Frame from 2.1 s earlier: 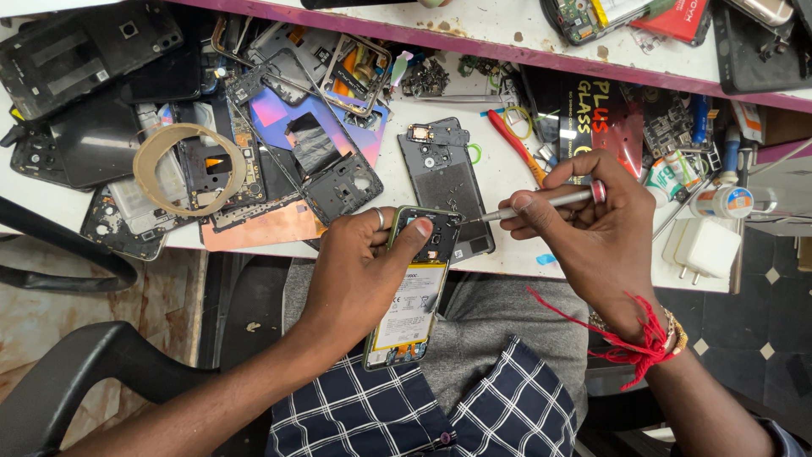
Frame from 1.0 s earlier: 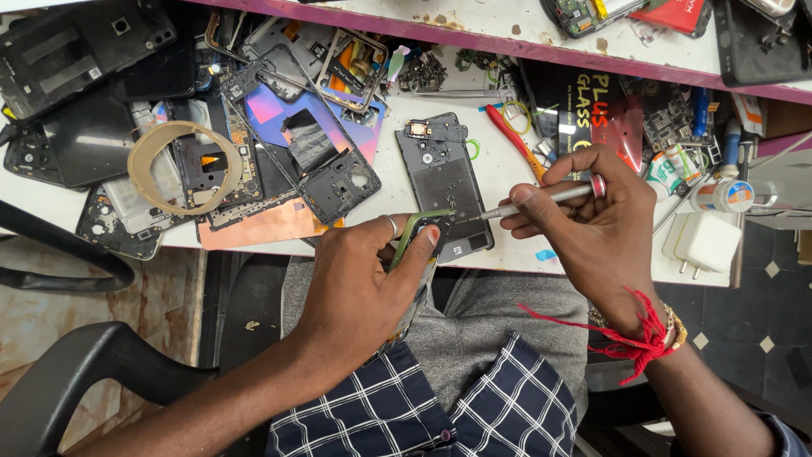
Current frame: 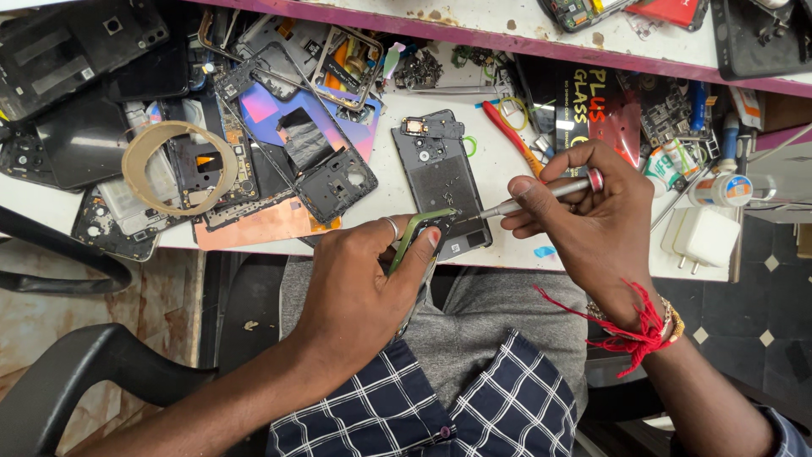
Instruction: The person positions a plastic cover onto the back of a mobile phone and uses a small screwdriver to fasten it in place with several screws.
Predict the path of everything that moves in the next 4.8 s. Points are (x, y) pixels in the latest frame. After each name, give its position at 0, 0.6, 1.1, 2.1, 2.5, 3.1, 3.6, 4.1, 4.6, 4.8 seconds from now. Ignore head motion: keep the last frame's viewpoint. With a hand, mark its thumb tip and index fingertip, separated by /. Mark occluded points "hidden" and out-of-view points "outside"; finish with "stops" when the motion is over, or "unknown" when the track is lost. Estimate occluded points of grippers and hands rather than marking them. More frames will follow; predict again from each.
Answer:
opened green smartphone with exposed battery: (415, 279) (414, 294) (413, 308) (411, 301) stops
left hand: (435, 235)/(434, 240) (409, 213)/(415, 232) (418, 223)/(431, 223) (417, 220)/(424, 222) (421, 224)/(422, 227) (422, 223)/(426, 225) (420, 223)/(426, 222) (419, 220)/(425, 221) (420, 222)/(422, 223) (421, 226)/(419, 222)

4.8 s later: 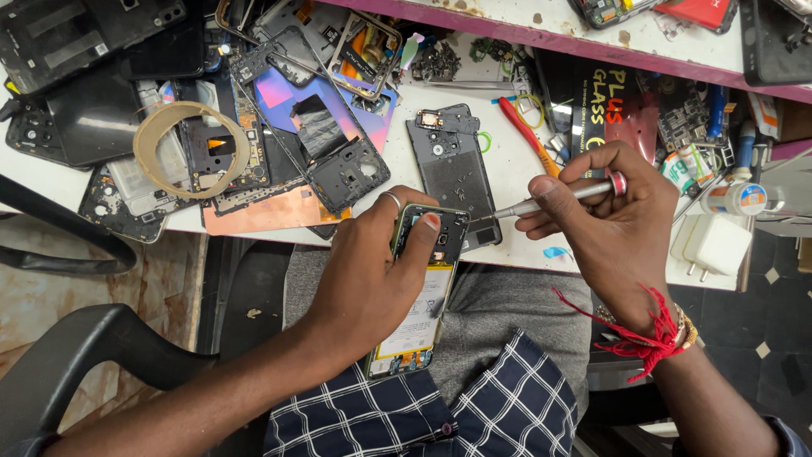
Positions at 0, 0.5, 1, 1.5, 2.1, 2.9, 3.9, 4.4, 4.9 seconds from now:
opened green smartphone with exposed battery: (419, 292) (418, 291) (421, 292) (421, 291) (423, 289) (427, 308) (451, 290) (456, 288) (456, 286)
small silver screwdriver with red cap: (554, 201) (554, 201) (556, 200) (558, 199) (557, 199) (531, 213) (549, 202) (547, 199) (545, 196)
left hand: (435, 221)/(432, 217) (437, 220)/(435, 218) (438, 223)/(437, 217) (438, 223)/(437, 218) (438, 222)/(434, 217) (445, 244)/(444, 242) (444, 228)/(451, 220) (438, 219)/(448, 215) (439, 215)/(449, 214)
right hand: (543, 182)/(561, 178) (543, 182)/(563, 178) (547, 178)/(563, 179) (548, 175)/(562, 179) (545, 173)/(560, 180) (515, 195)/(534, 197) (547, 183)/(561, 185) (546, 182)/(561, 185) (538, 194)/(561, 181)

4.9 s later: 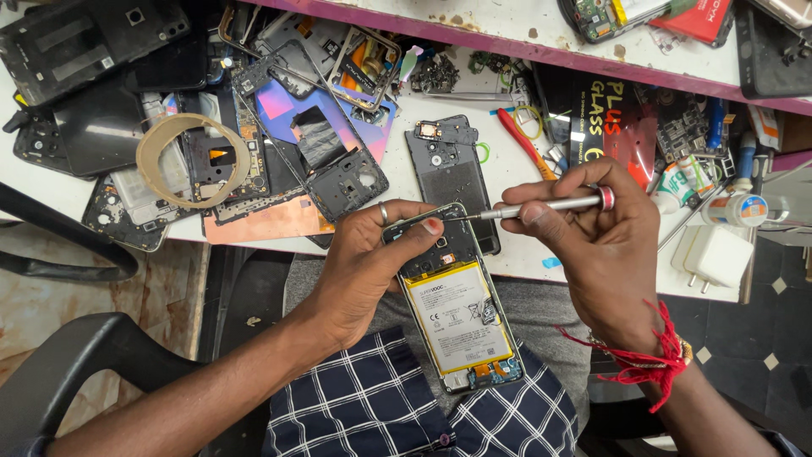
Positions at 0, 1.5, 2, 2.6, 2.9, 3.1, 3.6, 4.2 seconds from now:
small silver screwdriver with red cap: (539, 208) (464, 343) (458, 346) (477, 347) (468, 349) (466, 348) (470, 349) (517, 352)
left hand: (434, 226)/(445, 225) (451, 250)/(455, 231) (454, 248)/(458, 232) (453, 248)/(460, 228) (451, 249)/(458, 233) (450, 249)/(457, 234) (450, 250)/(455, 238) (454, 253)/(456, 242)
right hand: (533, 206)/(555, 193) (457, 366)/(464, 348) (454, 381)/(456, 354) (467, 359)/(481, 349) (461, 372)/(463, 359) (460, 373)/(461, 357) (463, 382)/(463, 361) (489, 324)/(521, 308)

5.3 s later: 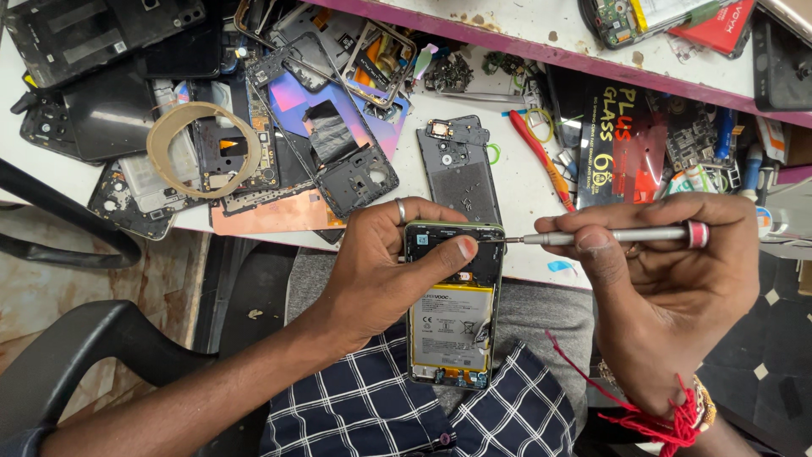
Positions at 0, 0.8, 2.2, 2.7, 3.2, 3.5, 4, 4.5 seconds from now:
opened green smartphone with exposed battery: (453, 305) (452, 304) (454, 296) (455, 297) (453, 298) (452, 299) (450, 301) (437, 327)
small silver screwdriver with red cap: (603, 236) (605, 229) (565, 210) (573, 212) (567, 214) (563, 217) (560, 218) (549, 258)
left hand: (469, 248)/(468, 233) (470, 247)/(470, 232) (466, 244)/(464, 226) (468, 246)/(471, 230) (469, 246)/(472, 229) (470, 249)/(471, 230) (472, 253)/(471, 232) (479, 279)/(478, 264)
right hand: (601, 216)/(663, 205) (602, 214)/(656, 198) (570, 206)/(588, 180) (564, 208)/(596, 185) (558, 214)/(590, 188) (554, 216)/(582, 194) (551, 216)/(579, 196) (516, 262)/(508, 241)

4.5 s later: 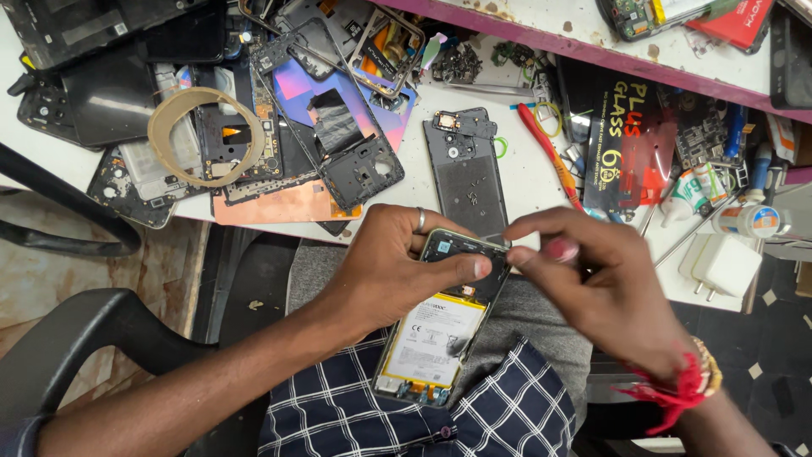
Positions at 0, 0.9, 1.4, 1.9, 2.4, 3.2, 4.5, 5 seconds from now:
opened green smartphone with exposed battery: (441, 319) (434, 334) (428, 332) (447, 281) (462, 289) (455, 288) (454, 291) (450, 298)
small silver screwdriver with red cap: (556, 251) (517, 262) (527, 265) (593, 231) (560, 258) (563, 251) (570, 238) (551, 259)
left hand: (485, 271)/(484, 257) (484, 284)/(485, 272) (489, 287)/(492, 273) (466, 210)/(468, 210) (493, 238)/(497, 222) (496, 260)/(500, 220) (497, 264)/(498, 233) (493, 254)/(493, 234)
right hand: (523, 255)/(514, 234) (499, 270)/(505, 261) (502, 270)/(511, 263) (542, 230)/(544, 224) (516, 235)/(518, 217) (510, 238)/(515, 205) (513, 248)/(512, 221) (515, 247)/(508, 226)

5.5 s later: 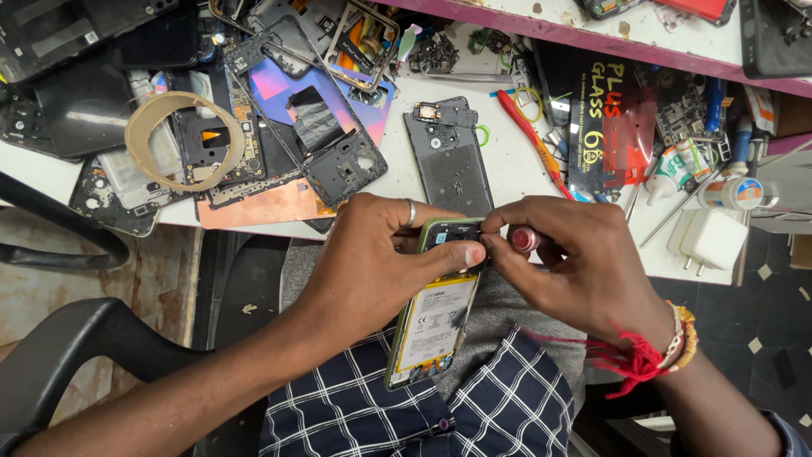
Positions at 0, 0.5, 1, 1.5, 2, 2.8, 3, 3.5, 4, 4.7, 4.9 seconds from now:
small silver screwdriver with red cap: (528, 242) (531, 252) (561, 224) (535, 231) (528, 231) (524, 229) (524, 229) (528, 228) (533, 229) (545, 223) (545, 223)
left hand: (474, 255)/(476, 231) (479, 272)/(478, 245) (473, 256)/(473, 239) (471, 246)/(474, 226) (472, 247)/(474, 224) (473, 244)/(471, 226) (472, 246)/(471, 229) (476, 249)/(473, 225) (475, 249)/(474, 230) (482, 258)/(483, 228) (484, 258)/(487, 229)
right hand: (495, 248)/(492, 227) (490, 250)/(484, 232) (515, 226)/(511, 217) (488, 237)/(482, 226) (488, 234)/(484, 222) (496, 231)/(489, 222) (490, 233)/(487, 222) (489, 233)/(485, 223) (489, 234)/(491, 224) (492, 239)/(486, 213) (492, 241)/(488, 216)

